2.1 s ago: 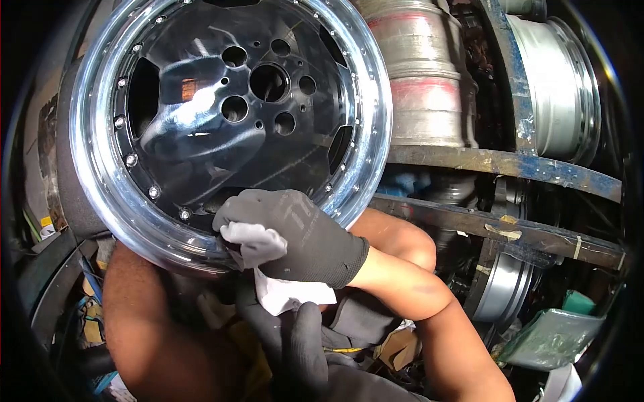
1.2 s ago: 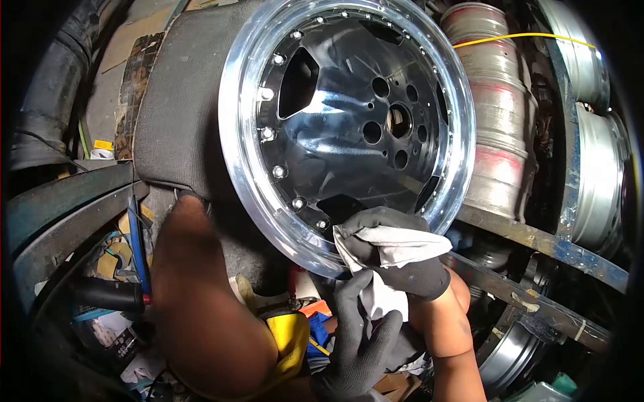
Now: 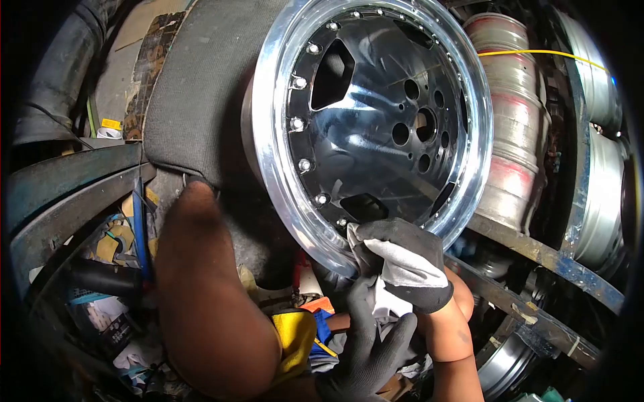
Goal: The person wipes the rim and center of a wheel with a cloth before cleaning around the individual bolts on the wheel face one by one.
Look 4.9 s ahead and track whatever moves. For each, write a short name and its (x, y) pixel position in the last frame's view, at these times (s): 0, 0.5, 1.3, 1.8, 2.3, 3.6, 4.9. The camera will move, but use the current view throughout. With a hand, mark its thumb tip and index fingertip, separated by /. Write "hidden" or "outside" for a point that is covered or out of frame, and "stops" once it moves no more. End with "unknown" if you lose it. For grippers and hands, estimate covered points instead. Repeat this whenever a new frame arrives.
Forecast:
white cloth: (397, 271) (398, 264) (393, 269) (396, 255) (393, 256) (385, 277) (384, 272)
left hand: (372, 282)/(348, 237) (324, 243)/(295, 199) (315, 250)/(276, 205) (411, 316)/(382, 272) (409, 320)/(379, 274) (398, 310)/(377, 269) (410, 323)/(397, 289)
right hand: (369, 272)/(364, 240) (367, 246)/(355, 229) (367, 249)/(355, 228) (371, 241)/(362, 221) (365, 244)/(362, 224) (371, 258)/(361, 232) (360, 260)/(351, 228)

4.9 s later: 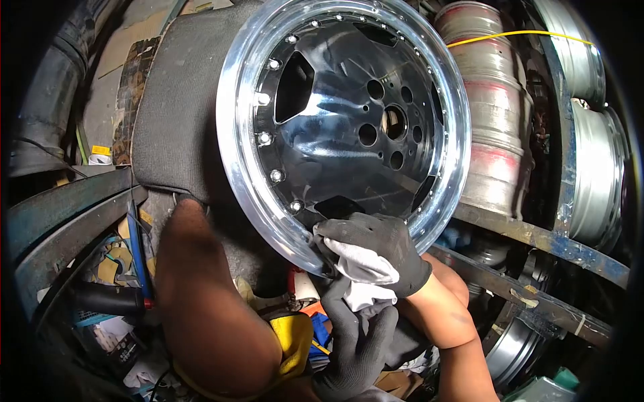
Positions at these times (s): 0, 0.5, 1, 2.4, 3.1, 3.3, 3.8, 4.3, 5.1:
white cloth: (361, 270) (367, 261) (366, 264) (371, 261) (370, 265) (368, 266) (371, 262) stops
left hand: (395, 318)/(378, 286) (397, 321)/(371, 281) (396, 320)/(372, 277) (396, 316)/(361, 270) (397, 315)/(351, 270) (395, 305)/(342, 269) (395, 317)/(353, 270) (400, 317)/(362, 268) (398, 316)/(372, 275)
right hand: (338, 260)/(324, 231) (346, 257)/(334, 233) (341, 250)/(334, 235) (345, 255)/(335, 232) (346, 262)/(335, 236) (342, 262)/(334, 239) (344, 260)/(337, 237) (343, 254)/(336, 234) (341, 264)/(333, 239)

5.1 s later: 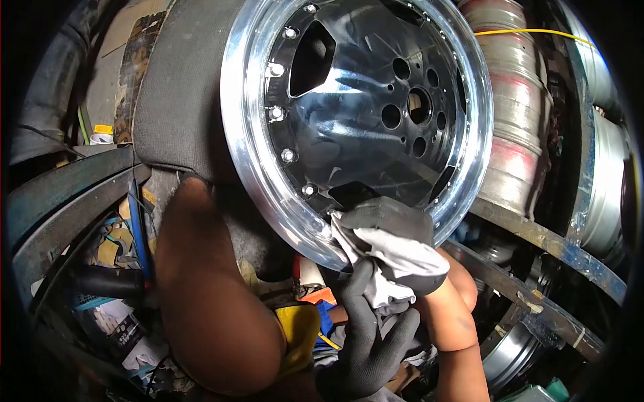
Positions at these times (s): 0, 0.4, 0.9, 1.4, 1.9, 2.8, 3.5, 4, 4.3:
white cloth: (387, 256) (388, 256) (387, 256) (391, 266) (384, 264) (390, 244) (391, 243) (387, 252) (390, 246)
left hand: (412, 317)/(388, 272) (410, 317)/(402, 280) (411, 316)/(395, 272) (327, 255)/(296, 209) (342, 272)/(303, 220) (415, 320)/(381, 264) (414, 317)/(374, 256) (403, 313)/(359, 253) (407, 317)/(369, 257)
right hand: (355, 256)/(348, 229) (358, 251)/(354, 229) (359, 251)/(347, 224) (360, 257)/(351, 231) (354, 262)/(352, 230) (355, 244)/(346, 219) (354, 245)/(345, 219) (343, 258)/(336, 219) (358, 248)/(345, 223)

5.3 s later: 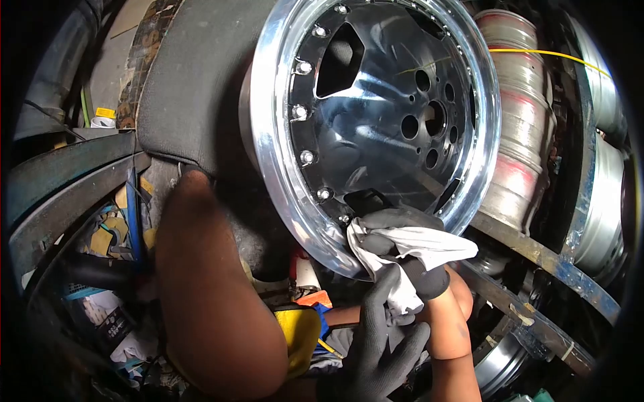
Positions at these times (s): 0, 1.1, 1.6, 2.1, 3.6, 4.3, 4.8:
left hand: (415, 325)/(385, 266) (421, 325)/(397, 272) (419, 322)/(397, 272) (417, 316)/(396, 270) (389, 304)/(372, 262) (391, 311)/(382, 274) (396, 314)/(391, 280)
right hand: (373, 251)/(363, 227) (377, 245)/(372, 235) (366, 249)/(361, 231) (373, 258)/(368, 237) (377, 248)/(374, 228) (366, 265)/(366, 233) (368, 269)/(360, 236)

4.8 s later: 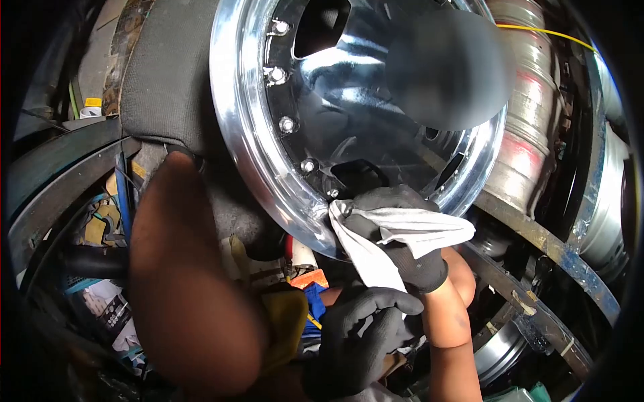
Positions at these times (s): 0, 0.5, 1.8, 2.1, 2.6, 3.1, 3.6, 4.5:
white cloth: (394, 236) (394, 234) (394, 241) (396, 232) (393, 219) (388, 240) (384, 246) (380, 245)
left hand: (388, 304)/(384, 265) (388, 301)/(387, 265) (402, 312)/(416, 290) (405, 312)/(409, 288) (411, 312)/(409, 285) (407, 315)/(410, 283) (401, 316)/(405, 282) (401, 313)/(406, 281)
right hand: (360, 250)/(350, 213) (366, 243)/(355, 211) (361, 238)/(353, 207) (364, 226)/(355, 200) (353, 229)/(354, 211) (346, 247)/(336, 205) (338, 255)/(348, 216) (347, 235)/(340, 202)

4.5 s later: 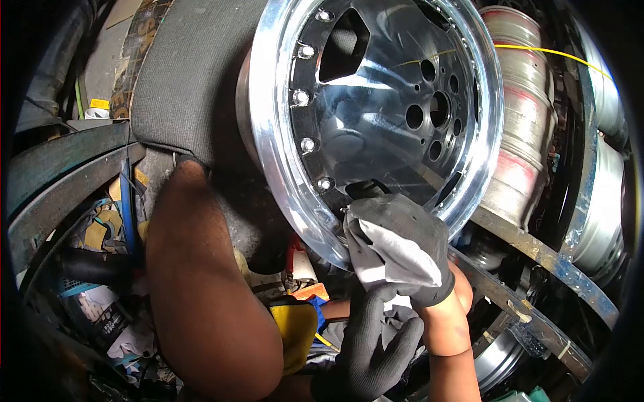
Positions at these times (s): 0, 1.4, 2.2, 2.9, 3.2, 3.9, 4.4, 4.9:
black wheel with polished chrome rim: (378, 110) (378, 110) (378, 110) (378, 110) (378, 110) (378, 110) (378, 110) (421, 135)
white cloth: (391, 257) (403, 242) (398, 253) (400, 249) (406, 254) (401, 256) (470, 239) (466, 237)
left hand: (411, 318)/(413, 289) (422, 316)/(421, 285) (422, 320)/(423, 285) (422, 326)/(425, 287) (424, 327)/(430, 290) (418, 318)/(419, 285) (396, 311)/(379, 273) (305, 171)/(264, 147)
right hand: (360, 248)/(356, 219) (364, 243)/(365, 224) (369, 241)/(361, 219) (367, 242)/(361, 217) (377, 262)/(366, 235) (369, 246)/(363, 226) (481, 215)/(487, 205) (488, 215)/(477, 207)

